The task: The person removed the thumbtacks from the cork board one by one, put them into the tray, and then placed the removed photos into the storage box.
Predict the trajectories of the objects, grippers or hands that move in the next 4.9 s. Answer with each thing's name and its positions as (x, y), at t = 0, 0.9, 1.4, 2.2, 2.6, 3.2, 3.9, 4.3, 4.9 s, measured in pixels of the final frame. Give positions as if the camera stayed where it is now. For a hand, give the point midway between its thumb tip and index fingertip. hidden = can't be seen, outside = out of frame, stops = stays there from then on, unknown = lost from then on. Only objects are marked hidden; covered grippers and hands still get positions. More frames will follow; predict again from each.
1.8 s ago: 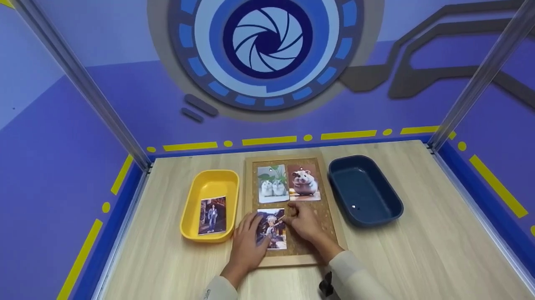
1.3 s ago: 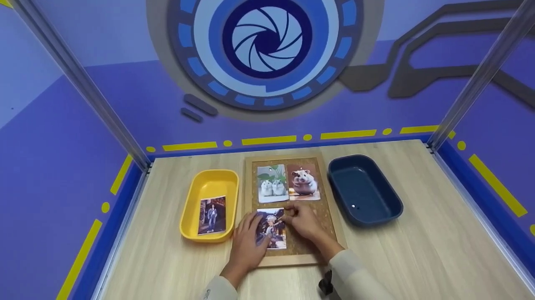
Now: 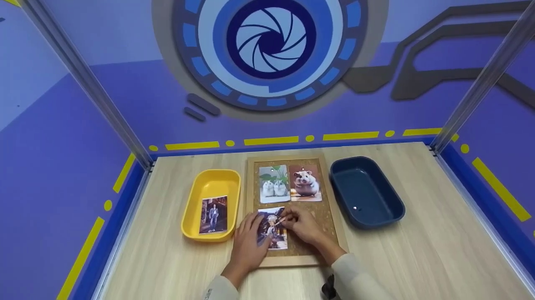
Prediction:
left hand: (271, 227) (271, 226) (270, 224) (170, 221) (159, 225) (168, 225) (186, 223) (191, 223) (196, 226)

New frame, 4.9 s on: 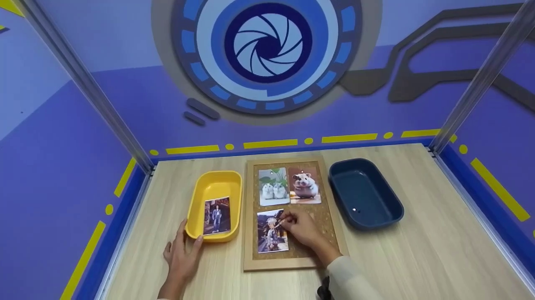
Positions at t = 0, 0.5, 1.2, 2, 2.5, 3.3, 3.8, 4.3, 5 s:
photo of white-haired character: (273, 231) (272, 231) (273, 230) (273, 231) (273, 231) (275, 231) (276, 228) (275, 228) (259, 219)
right hand: (284, 224) (284, 225) (285, 224) (285, 224) (285, 224) (286, 223) (288, 220) (288, 220) (274, 211)

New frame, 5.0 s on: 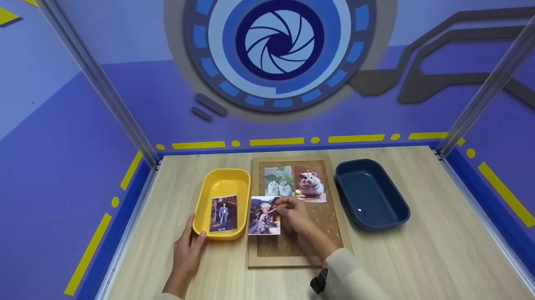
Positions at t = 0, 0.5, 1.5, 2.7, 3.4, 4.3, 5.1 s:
photo of white-haired character: (265, 216) (249, 215) (231, 213) (224, 213) stops
right hand: (279, 209) (266, 208) (251, 204) (238, 205) (237, 211) (250, 201) (304, 212)

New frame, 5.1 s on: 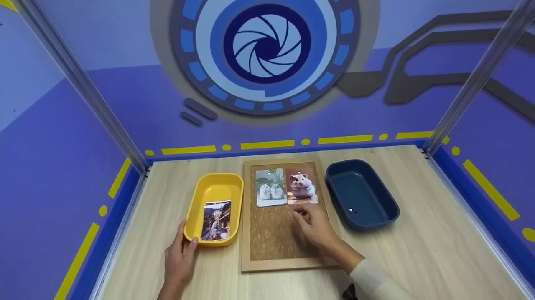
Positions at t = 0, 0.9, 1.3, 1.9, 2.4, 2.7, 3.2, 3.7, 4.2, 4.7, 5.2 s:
left hand: (193, 230) (195, 230) (188, 228) (219, 210) (256, 213) (272, 214) (288, 203) (292, 197) stops
right hand: (296, 214) (313, 212) (313, 211) (314, 210) (316, 207) (314, 207) (312, 205) (312, 200) (308, 197) (303, 193) (303, 184)

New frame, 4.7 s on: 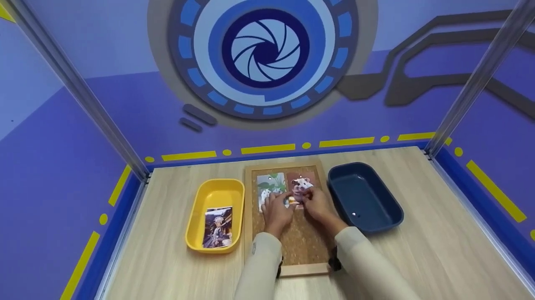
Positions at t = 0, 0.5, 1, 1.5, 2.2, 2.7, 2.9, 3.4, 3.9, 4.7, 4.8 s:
right hand: (305, 198) (305, 188) (303, 182) stops

